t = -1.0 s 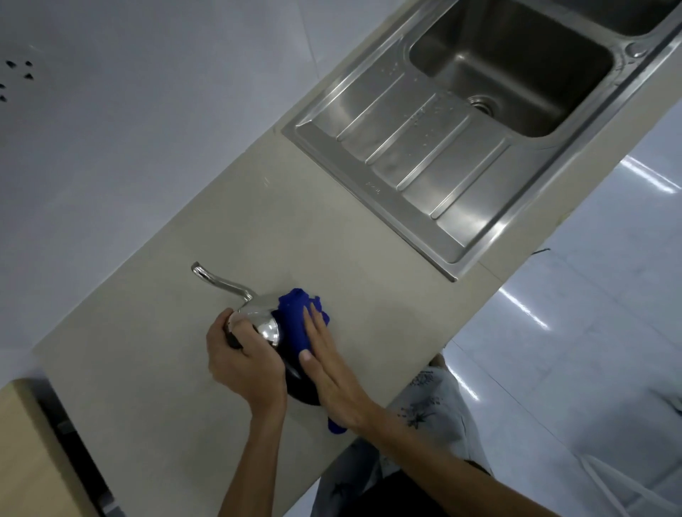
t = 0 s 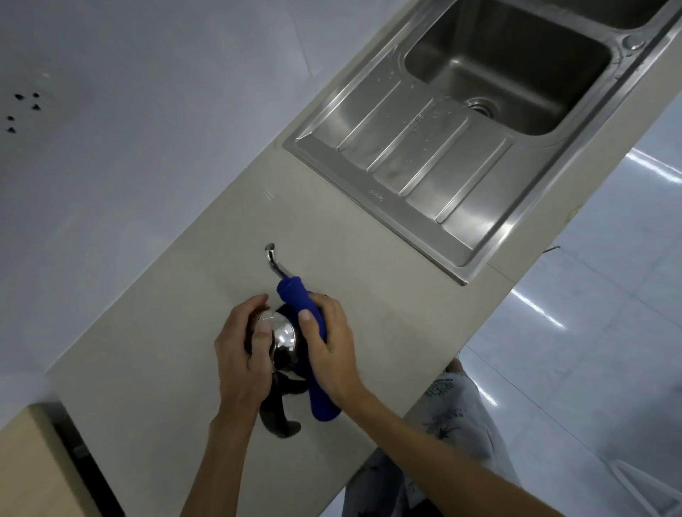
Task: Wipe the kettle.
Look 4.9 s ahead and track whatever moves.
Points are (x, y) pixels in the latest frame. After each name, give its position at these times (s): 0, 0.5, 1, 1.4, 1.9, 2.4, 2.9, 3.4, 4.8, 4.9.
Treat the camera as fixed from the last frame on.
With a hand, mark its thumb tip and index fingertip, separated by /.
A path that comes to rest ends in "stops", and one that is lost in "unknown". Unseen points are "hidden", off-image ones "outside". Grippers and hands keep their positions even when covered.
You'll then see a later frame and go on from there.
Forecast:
steel gooseneck kettle: (280, 339) (282, 335) (292, 337) (286, 344) (267, 333) stops
blue cloth: (309, 341) (316, 312) (357, 346) (343, 309) (300, 321) (291, 326) (296, 343) (305, 349) (312, 355) (311, 350)
left hand: (262, 318)/(268, 298) (250, 325)/(239, 321) (266, 315)/(257, 292) (253, 324)/(219, 307) (232, 320)/(217, 285) (231, 325)/(221, 286) (228, 328)/(214, 290) (230, 324)/(219, 287) (227, 328)/(229, 291) (228, 324)/(232, 292)
right hand: (304, 312)/(298, 303) (298, 257)/(285, 275) (363, 291)/(336, 305) (349, 266)/(336, 284) (279, 289)/(266, 292) (279, 293)/(264, 303) (294, 311)/(282, 303) (304, 320)/(291, 308) (314, 327)/(302, 314) (315, 321)/(307, 316)

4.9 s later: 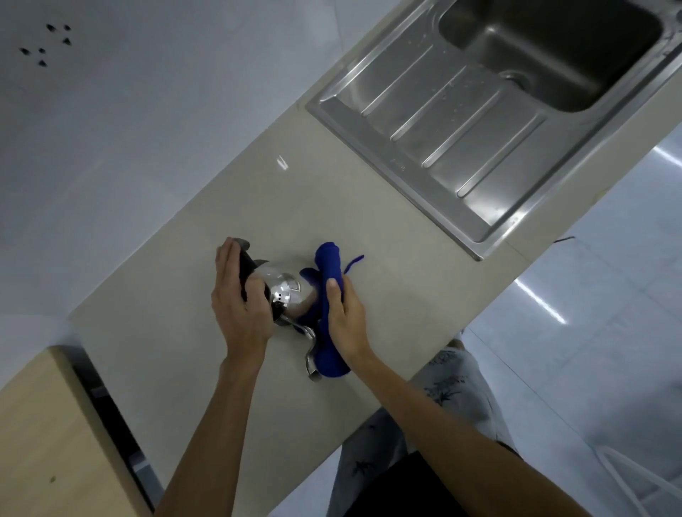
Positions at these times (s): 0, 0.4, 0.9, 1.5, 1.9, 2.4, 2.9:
steel gooseneck kettle: (287, 293) (294, 304) (293, 307) (281, 302) (289, 303) (285, 304) (221, 335)
blue cloth: (327, 309) (405, 252) (460, 226) (459, 233) stops
left hand: (250, 278)/(253, 247) (256, 274)/(250, 251) (263, 267)/(247, 256) (245, 262)/(260, 263) (233, 281)/(252, 282) (241, 316)/(252, 309) (193, 367)/(187, 352)
right hand: (332, 283)/(324, 279) (399, 225)/(394, 218) (417, 237)/(416, 201) (317, 369)/(314, 338) (339, 329)/(337, 313) (339, 286)/(339, 288) (270, 293)/(269, 298)

